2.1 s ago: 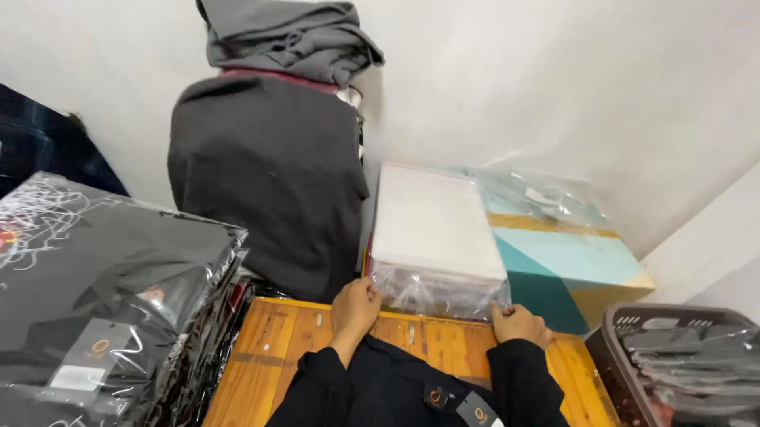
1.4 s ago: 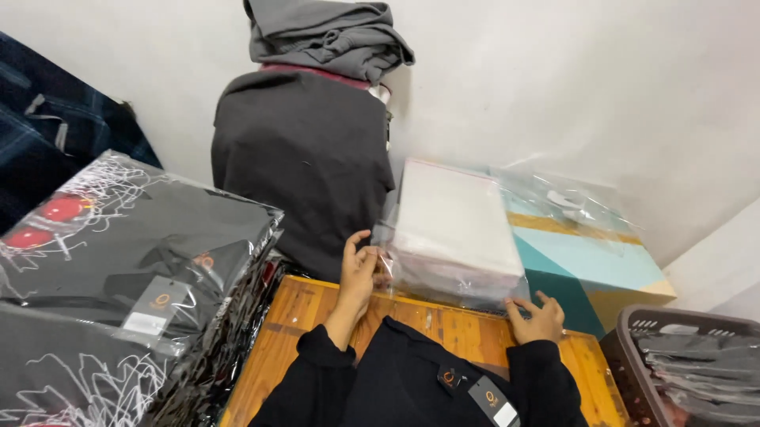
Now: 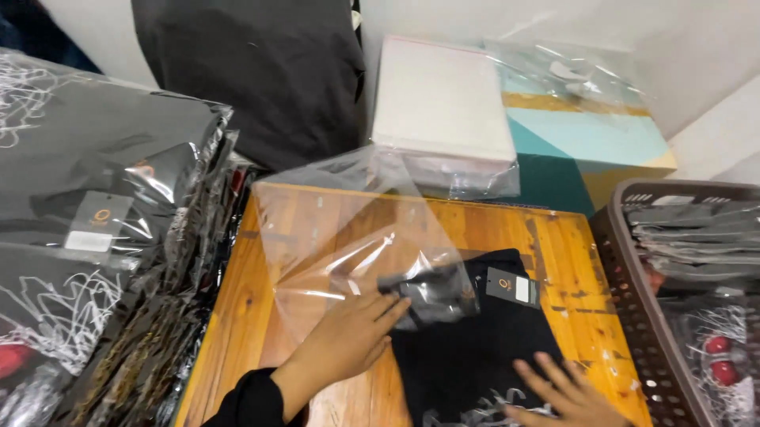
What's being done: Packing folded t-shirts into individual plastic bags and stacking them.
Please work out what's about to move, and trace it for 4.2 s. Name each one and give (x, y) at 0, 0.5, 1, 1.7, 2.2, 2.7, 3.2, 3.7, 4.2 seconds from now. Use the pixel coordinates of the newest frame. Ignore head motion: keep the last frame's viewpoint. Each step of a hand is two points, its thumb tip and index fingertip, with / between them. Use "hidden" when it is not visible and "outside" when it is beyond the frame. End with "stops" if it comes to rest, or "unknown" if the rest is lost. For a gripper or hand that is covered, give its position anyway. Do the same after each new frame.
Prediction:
folded black printed t-shirt: (477, 356) (511, 366) (490, 366) (493, 375) (512, 386) (532, 384) (491, 390) (514, 378) (515, 375)
clear plastic bag: (362, 249) (369, 256) (359, 238) (388, 252) (395, 252) (399, 258) (390, 266) (409, 267) (407, 262)
left hand: (391, 337)/(407, 301) (429, 370)/(437, 297) (407, 292)/(424, 264) (454, 357)/(464, 305) (436, 373)/(446, 313) (451, 380)/(466, 326) (343, 381)/(343, 394) (381, 370)/(386, 392) (377, 380)/(375, 406)
right hand: outside/(504, 405) (546, 290)/(561, 280) (550, 316)/(546, 312) (504, 298)/(526, 288) (517, 337)/(516, 308) (498, 421)/(504, 406) (515, 295)/(515, 289) (428, 400)/(426, 403) (410, 412)/(408, 385)

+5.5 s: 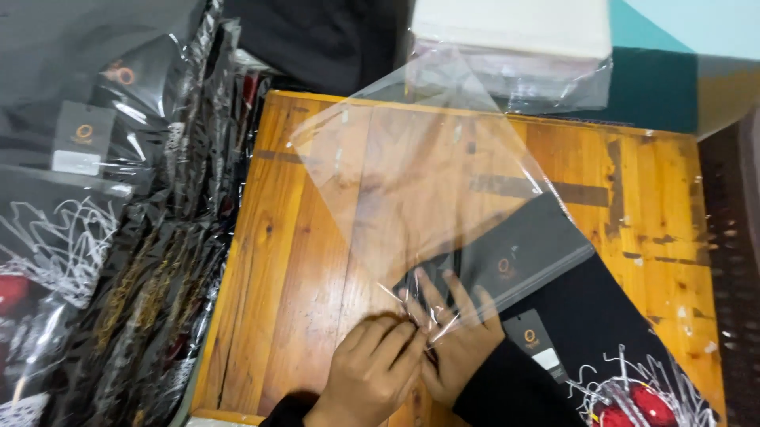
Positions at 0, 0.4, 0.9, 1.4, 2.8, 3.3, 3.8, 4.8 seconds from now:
folded black printed t-shirt: (552, 338) (534, 326) (534, 326) (534, 326) (488, 323) (497, 289) (491, 265) (510, 228)
clear plastic bag: (437, 199) (436, 203) (450, 229) (505, 270) (496, 271) (502, 265) (491, 265) (512, 234)
left hand: (417, 351)/(424, 335) (401, 328)/(406, 336) (416, 351)/(419, 359) (433, 361)/(433, 369) (374, 339)/(380, 295) (391, 307)/(380, 261) (379, 329)/(369, 282) (388, 332)/(389, 268)
right hand: (413, 346)/(402, 292) (606, 253)/(604, 235) (591, 245)/(591, 235) (663, 302)/(650, 287) (601, 380)/(595, 387) unknown

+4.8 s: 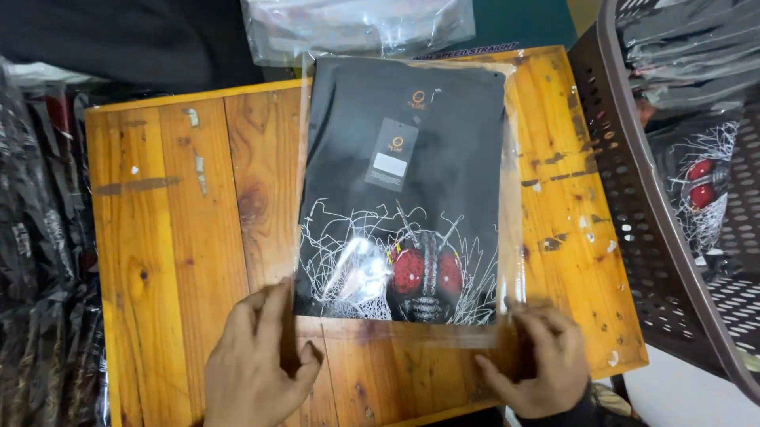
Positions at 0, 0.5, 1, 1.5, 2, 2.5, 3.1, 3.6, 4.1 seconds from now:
folded black printed t-shirt: (404, 196) (402, 194) (403, 193) (407, 191) (399, 194) (406, 194) (406, 194) (411, 193) (417, 204)
left hand: (305, 346)/(286, 280) (301, 318)/(310, 300) (311, 316)/(275, 270) (292, 317)/(293, 318) (293, 321)/(302, 316) (298, 324)/(297, 324) (328, 331)/(311, 298) (315, 318)/(312, 305) (333, 327)/(319, 298)
right hand: (481, 358)/(516, 310) (489, 322)/(486, 310) (486, 307)/(491, 294) (469, 320)/(484, 300) (480, 313)/(483, 308) (502, 296)/(506, 299) (523, 304)/(529, 277) (523, 304)/(524, 288) (517, 319)/(517, 282)

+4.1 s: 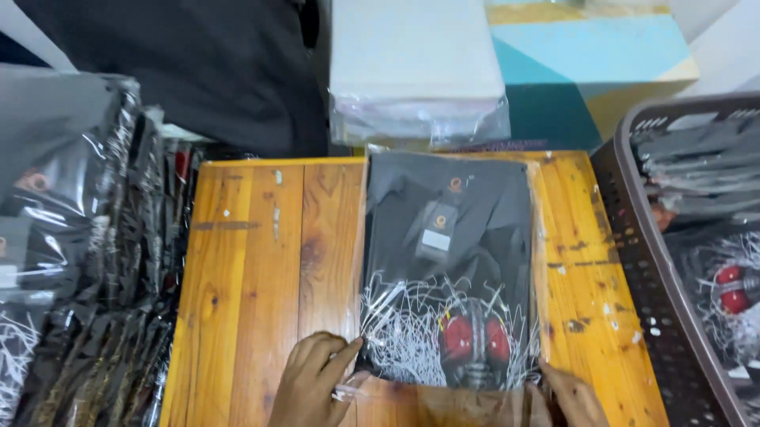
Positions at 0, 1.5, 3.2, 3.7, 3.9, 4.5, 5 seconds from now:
folded black printed t-shirt: (451, 273) (441, 260) (453, 308) (439, 275) (321, 294) (350, 272) (362, 257)
clear plastic bag: (451, 279) (444, 269) (456, 310) (429, 294) (303, 315) (350, 277) (365, 263)
left hand: (368, 373)/(360, 343) (372, 361)/(357, 319) (366, 386)/(376, 363) unknown
right hand: (538, 396)/(539, 359) (524, 371)/(542, 346) (559, 394)/(549, 345) (381, 245)/(407, 255) (235, 367)/(246, 273) (426, 376)/(421, 306) (482, 321)/(492, 295)

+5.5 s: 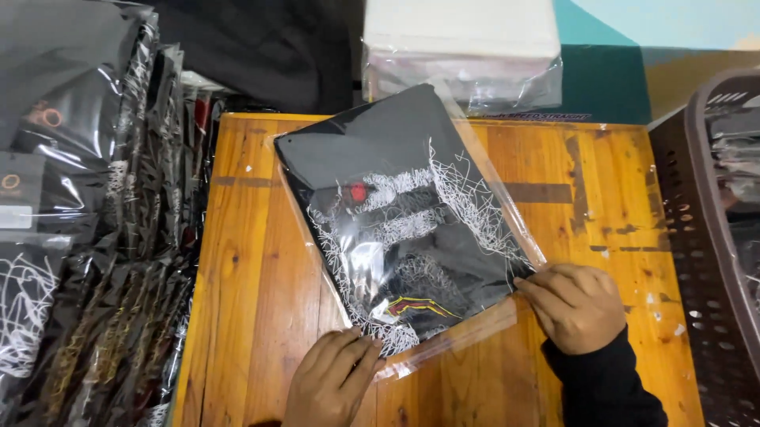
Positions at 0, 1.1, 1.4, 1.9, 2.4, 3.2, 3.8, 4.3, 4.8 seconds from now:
folded black printed t-shirt: (401, 223) (399, 215) (399, 215) (399, 215) (399, 215) (399, 215) (396, 223) (387, 229) (389, 230)
clear plastic bag: (406, 230) (403, 219) (399, 219) (406, 222) (405, 223) (403, 225) (401, 228) (392, 235) (392, 232)
thin adhesive backing strip: (451, 346) (468, 334) (468, 334) (468, 334) (466, 338) (454, 361) (596, 366) (728, 371) hidden
left hand: (385, 357)/(380, 345) (334, 394)/(348, 382) (334, 395)/(348, 387) (342, 391)/(352, 389) (334, 396)/(353, 384) (356, 405)/(377, 375) (356, 387)/(366, 375) (329, 385)/(331, 376) (329, 388)/(328, 378)
right hand: (528, 280)/(520, 280) (373, 414)/(366, 389) (362, 385)/(354, 375) (373, 394)/(372, 392) (368, 387)/(365, 386) (486, 411)/(491, 415) unknown

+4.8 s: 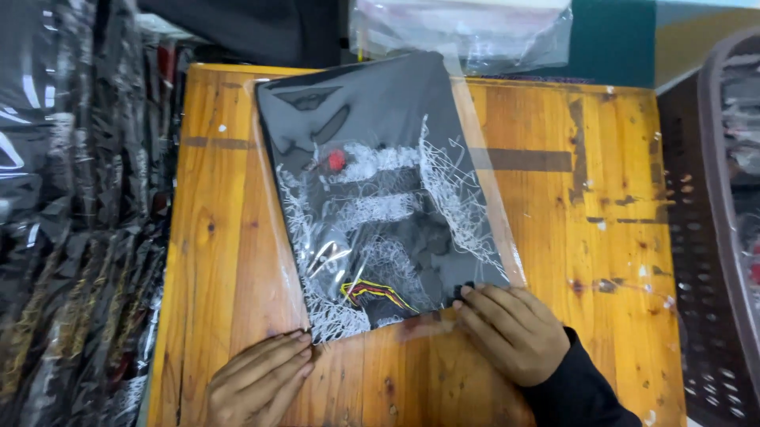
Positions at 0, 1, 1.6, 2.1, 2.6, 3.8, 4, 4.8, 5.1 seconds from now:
left hand: (314, 364)/(313, 354) (350, 333)/(349, 320) (337, 349)/(329, 321) (316, 344)/(315, 345) (309, 343)/(308, 344) (313, 333)/(307, 319) (310, 327)/(305, 317) (379, 346)/(359, 280) (343, 325)/(297, 272)
right hand: (475, 326)/(464, 304) (485, 288)/(490, 281) (501, 277)/(510, 270) (531, 354)/(516, 287) (530, 298)/(520, 284) (538, 263)/(541, 259) (537, 267)/(543, 259) (458, 320)/(454, 265) (471, 317)/(476, 260)

